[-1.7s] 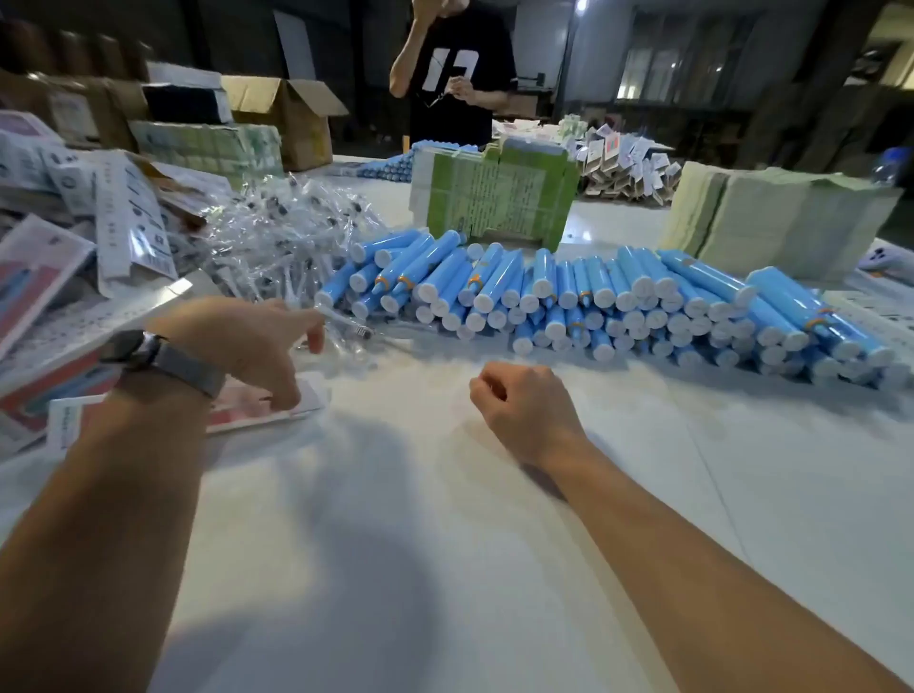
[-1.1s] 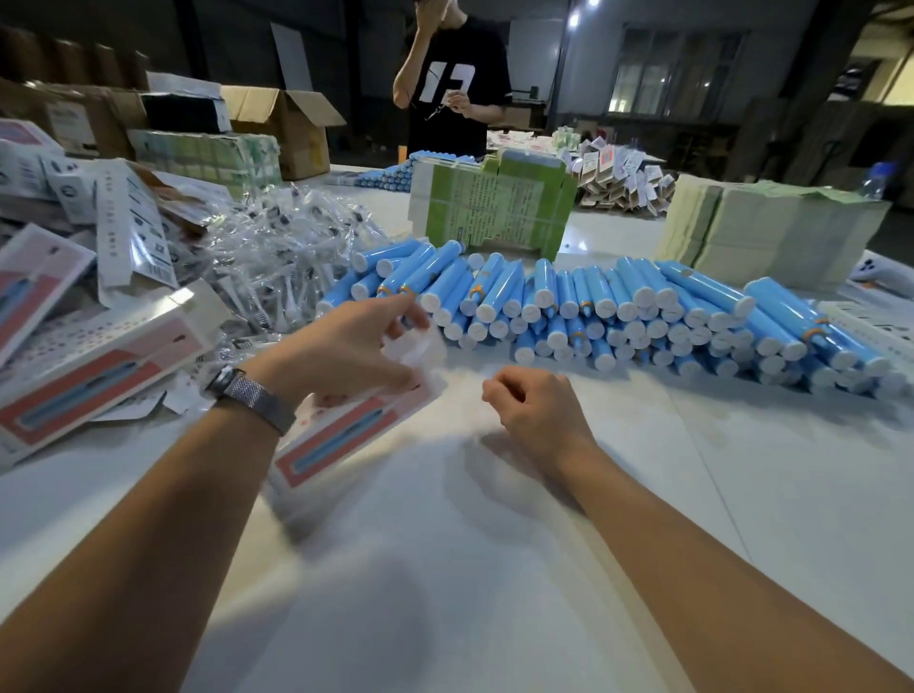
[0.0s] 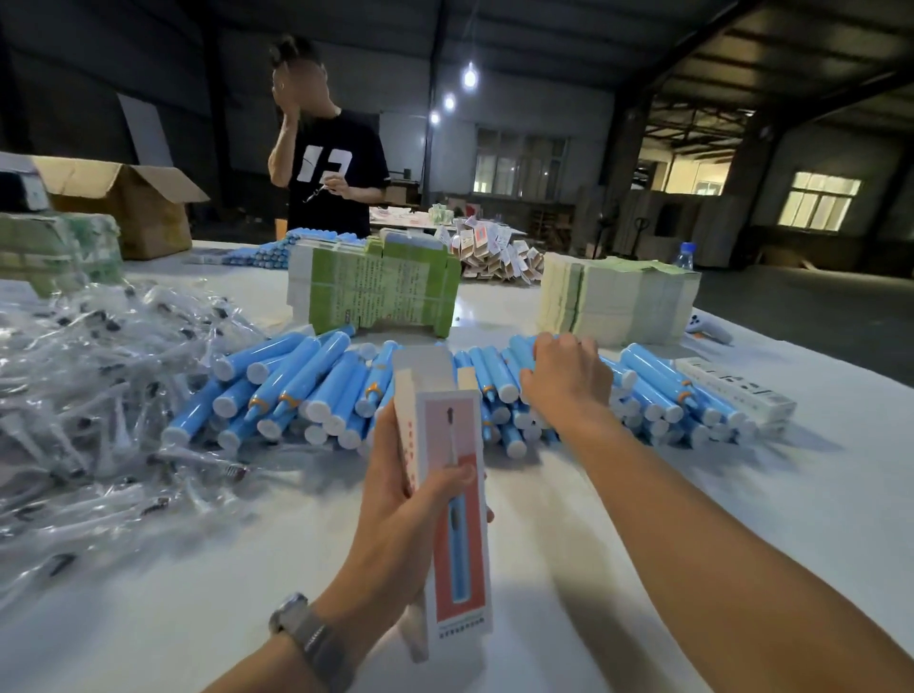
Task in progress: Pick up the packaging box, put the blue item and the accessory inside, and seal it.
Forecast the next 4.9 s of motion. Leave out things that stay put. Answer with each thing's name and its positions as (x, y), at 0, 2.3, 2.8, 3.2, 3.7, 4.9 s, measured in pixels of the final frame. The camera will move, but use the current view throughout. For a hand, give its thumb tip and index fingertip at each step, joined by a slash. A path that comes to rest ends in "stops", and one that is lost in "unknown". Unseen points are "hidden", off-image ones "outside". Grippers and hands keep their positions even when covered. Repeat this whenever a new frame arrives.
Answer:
white and pink toothbrush box: (450, 507) (197, 451) (203, 450) (236, 465) (253, 493) (416, 512)
brush head in clear wrapper: hidden hidden (314, 350) (274, 376) hidden hidden
left hand: (471, 476)/(443, 401) (232, 458)/(166, 412) (235, 460)/(168, 411) (274, 477)/(224, 414) (292, 484)/(247, 427) (392, 419)/(413, 397)
right hand: (535, 362)/(541, 351) (230, 475)/(229, 482) (297, 373)/(310, 306) (257, 345)/(275, 303) (218, 369)/(238, 384) (435, 411)/(424, 398)

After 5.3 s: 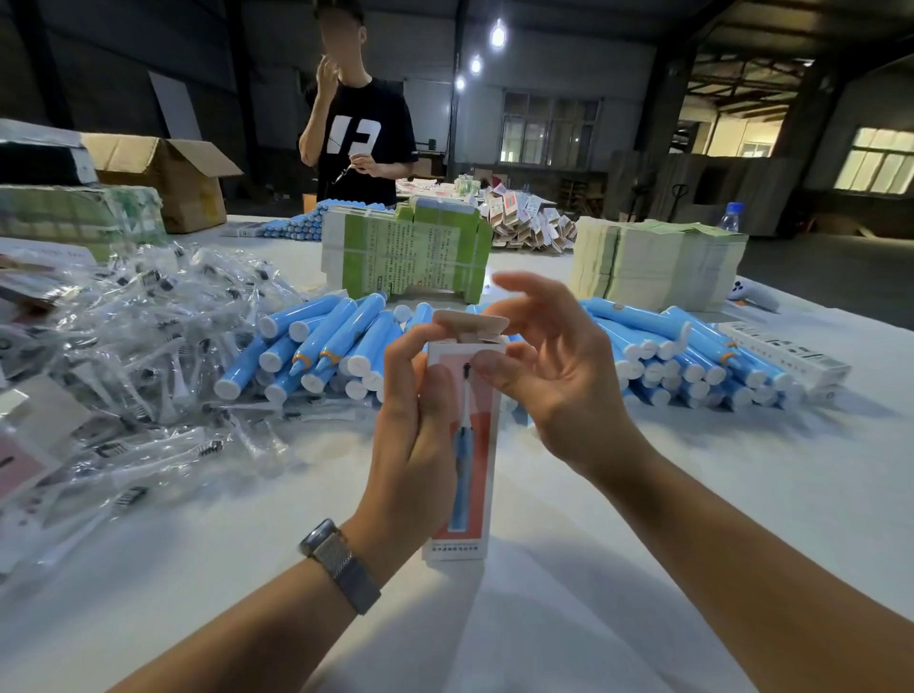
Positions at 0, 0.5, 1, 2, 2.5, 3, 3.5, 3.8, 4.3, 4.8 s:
white and pink toothbrush box: (466, 450) (462, 463) (444, 486) (456, 485) (435, 495) (444, 507) (436, 517) (524, 473) outside outside
left hand: (440, 357)/(462, 330) (443, 349)/(464, 342) (466, 357)/(459, 324) (493, 369)/(488, 317) (474, 359)/(471, 336) (469, 344)/(471, 351) (478, 362)/(480, 340) (488, 373)/(493, 313) (451, 429)/(474, 418) (471, 420)/(497, 419)
right hand: (473, 354)/(487, 294) (469, 363)/(467, 343) (469, 347)/(467, 341) (492, 343)/(505, 350) (480, 360)/(481, 346) (482, 346)/(474, 347) (478, 347)/(472, 311) (485, 378)/(519, 290) outside (670, 366)/(646, 360)

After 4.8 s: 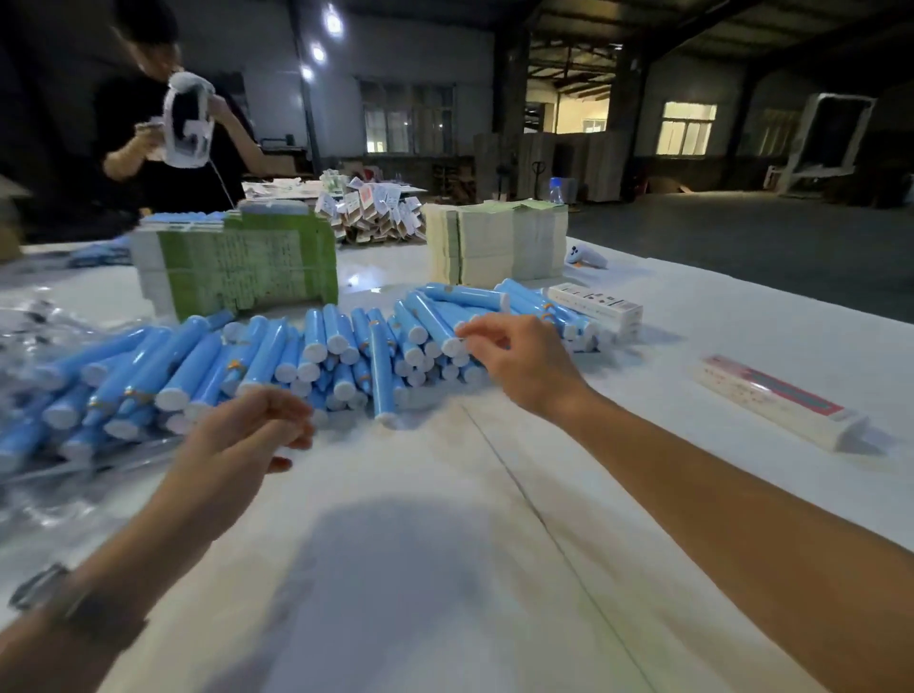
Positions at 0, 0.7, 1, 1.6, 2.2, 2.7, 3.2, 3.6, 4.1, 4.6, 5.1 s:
white and pink toothbrush box: outside outside hidden hidden (42, 462) (119, 487) (110, 474) (94, 473) (63, 479) outside outside
blue electric toothbrush handle: (381, 372) (381, 372) (381, 372) (381, 372) (381, 372) (365, 358) (348, 344) (86, 237) (46, 344) hidden hidden
left hand: (287, 429)/(309, 422) outside outside outside (79, 374)/outside (206, 494)/(154, 445) (175, 489)/(140, 447) (141, 478)/(127, 455) (125, 477)/(111, 451) outside outside
right hand: (468, 338)/(450, 336) (9, 514)/outside (4, 540)/outside (23, 543)/outside (113, 442)/(86, 410) (300, 347)/(310, 356) (341, 352)/(368, 326) (105, 295)/(131, 232) (114, 356)/(89, 263) (16, 502)/(20, 495) (80, 463)/(55, 437)

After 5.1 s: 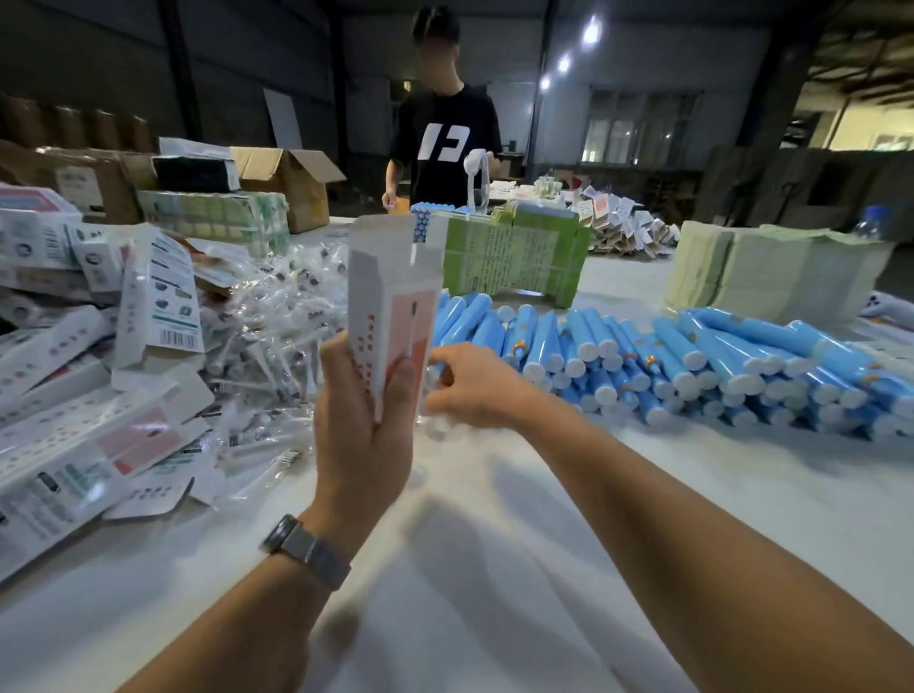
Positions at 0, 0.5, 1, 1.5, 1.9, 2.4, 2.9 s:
white and pink toothbrush box: hidden (576, 409) (606, 435) (625, 473) (619, 532) (515, 512) (534, 517)
brush head in clear wrapper: (431, 393) (626, 251) (553, 308) hidden hidden hidden hidden
left hand: (403, 357)/(375, 348) (502, 422)/(481, 393) (523, 433)/(503, 404) (533, 438)/(518, 397) (497, 385)/(467, 323) (481, 389)/(491, 346) (488, 391)/(500, 351)
right hand: (426, 393)/(410, 367) (631, 241)/(644, 176) (538, 302)/(544, 279) (526, 336)/(518, 344) (496, 365)/(512, 325) (516, 372)/(515, 340) (503, 363)/(505, 347)

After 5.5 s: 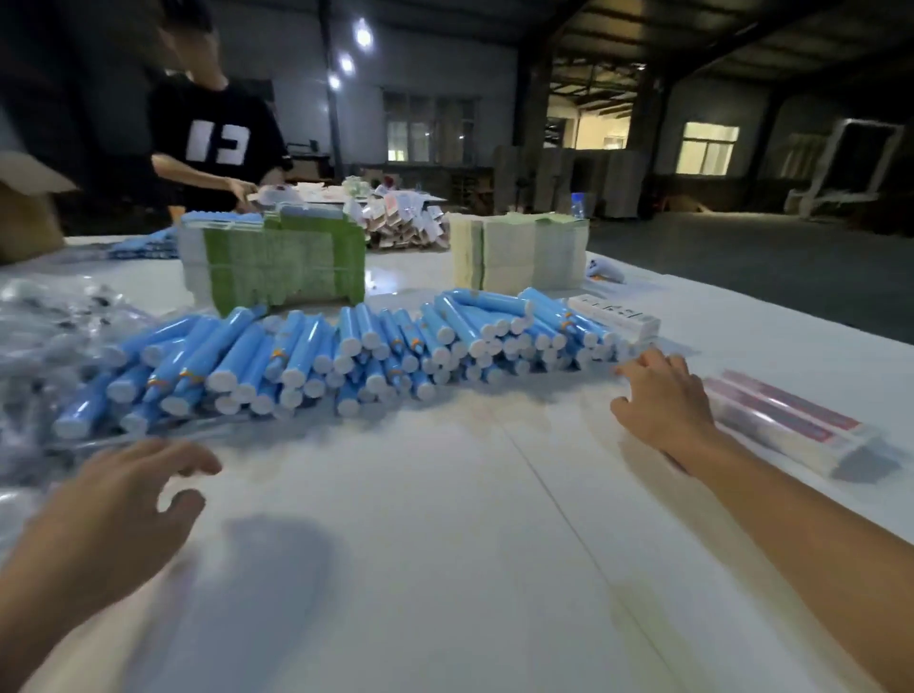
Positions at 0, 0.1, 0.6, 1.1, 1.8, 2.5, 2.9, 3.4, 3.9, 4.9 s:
white and pink toothbrush box: hidden hidden outside outside (159, 473) (89, 499) (62, 511) outside outside (38, 456)
blue electric toothbrush handle: hidden hidden hidden hidden (306, 340) (212, 226) (156, 250) hidden hidden hidden
brush head in clear wrapper: (15, 609) (15, 609) (15, 609) (15, 609) (15, 609) (15, 609) (15, 609) (15, 609) (107, 367) outside
left hand: (181, 515)/(216, 479) (146, 532)/(165, 474) outside outside (188, 436)/(171, 389) (124, 441)/(93, 412) (160, 439)/(88, 396) (24, 418)/outside (97, 434)/outside (164, 452)/(25, 399)
right hand: (621, 397)/(617, 368) (517, 400)/(511, 373) (48, 512)/(21, 501) (131, 473)/(105, 450) (284, 357)/(289, 358) (155, 269)/(186, 230) (107, 315)/(131, 278) (163, 395)/(132, 362) (188, 356)/(184, 370) (109, 391)/(110, 335)

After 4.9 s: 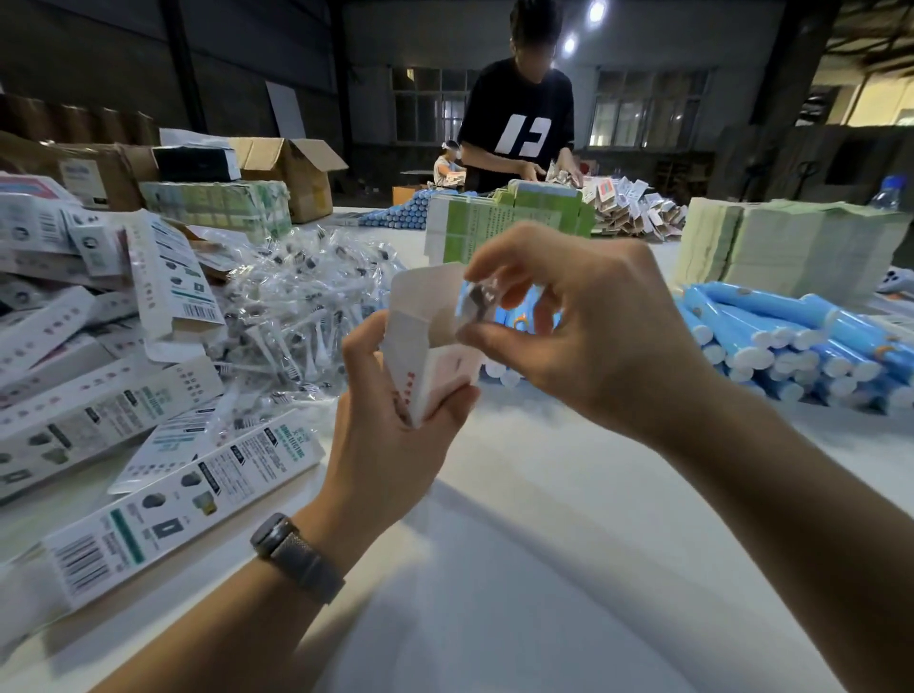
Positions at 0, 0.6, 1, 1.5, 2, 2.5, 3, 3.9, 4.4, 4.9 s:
white and pink toothbrush box: (426, 372) (451, 435) (443, 439) (453, 444) (468, 451) (470, 450) (471, 450) (515, 435) (854, 493) outside
left hand: (475, 392)/(398, 321) (472, 361)/(409, 297) (437, 364)/(420, 329) (452, 367)/(414, 289) (470, 379)/(449, 304) (484, 392)/(455, 297) (481, 390)/(462, 313) (463, 408)/(477, 320) unknown
right hand: (458, 326)/(471, 276) (455, 334)/(474, 272) (464, 346)/(449, 327) (472, 339)/(478, 275) (469, 352)/(452, 332) (463, 334)/(471, 331) (491, 332)/(481, 334) (444, 396)/(473, 289) unknown

